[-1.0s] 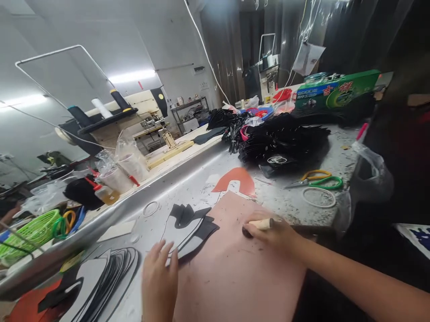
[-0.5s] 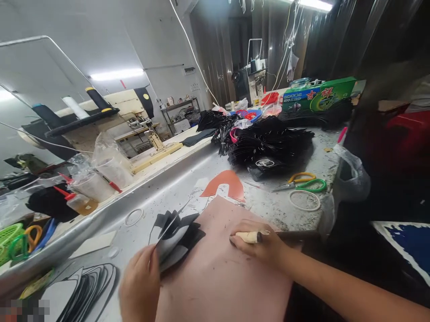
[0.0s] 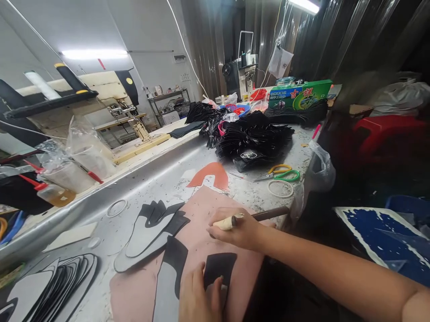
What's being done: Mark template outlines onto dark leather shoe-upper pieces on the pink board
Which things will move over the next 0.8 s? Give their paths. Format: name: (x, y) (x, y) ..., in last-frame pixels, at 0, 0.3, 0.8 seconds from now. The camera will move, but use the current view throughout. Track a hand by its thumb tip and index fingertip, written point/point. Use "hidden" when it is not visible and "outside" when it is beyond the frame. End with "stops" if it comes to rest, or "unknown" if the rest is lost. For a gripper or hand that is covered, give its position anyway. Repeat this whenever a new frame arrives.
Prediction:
cream-handled marking awl: (226, 224) (216, 237) (214, 238)
left hand: (211, 272)/(202, 261) (206, 269)/(204, 264) (202, 282)/(209, 262)
right hand: (210, 228)/(214, 234) (201, 247)/(212, 251) (199, 249)/(209, 253)

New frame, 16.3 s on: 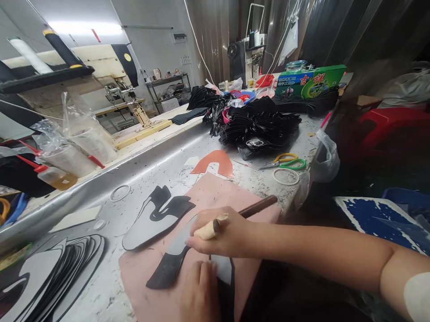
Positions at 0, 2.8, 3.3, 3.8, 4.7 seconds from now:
cream-handled marking awl: (209, 230) (236, 194) (233, 193) (232, 199) (216, 227)
grey and black shoe-upper piece: (149, 228) (149, 228) (164, 216) (187, 272) (184, 265)
right hand: (192, 244)/(203, 246) (223, 193)/(229, 202) (223, 192)/(225, 198) (217, 200)/(219, 206) (199, 236)/(211, 240)

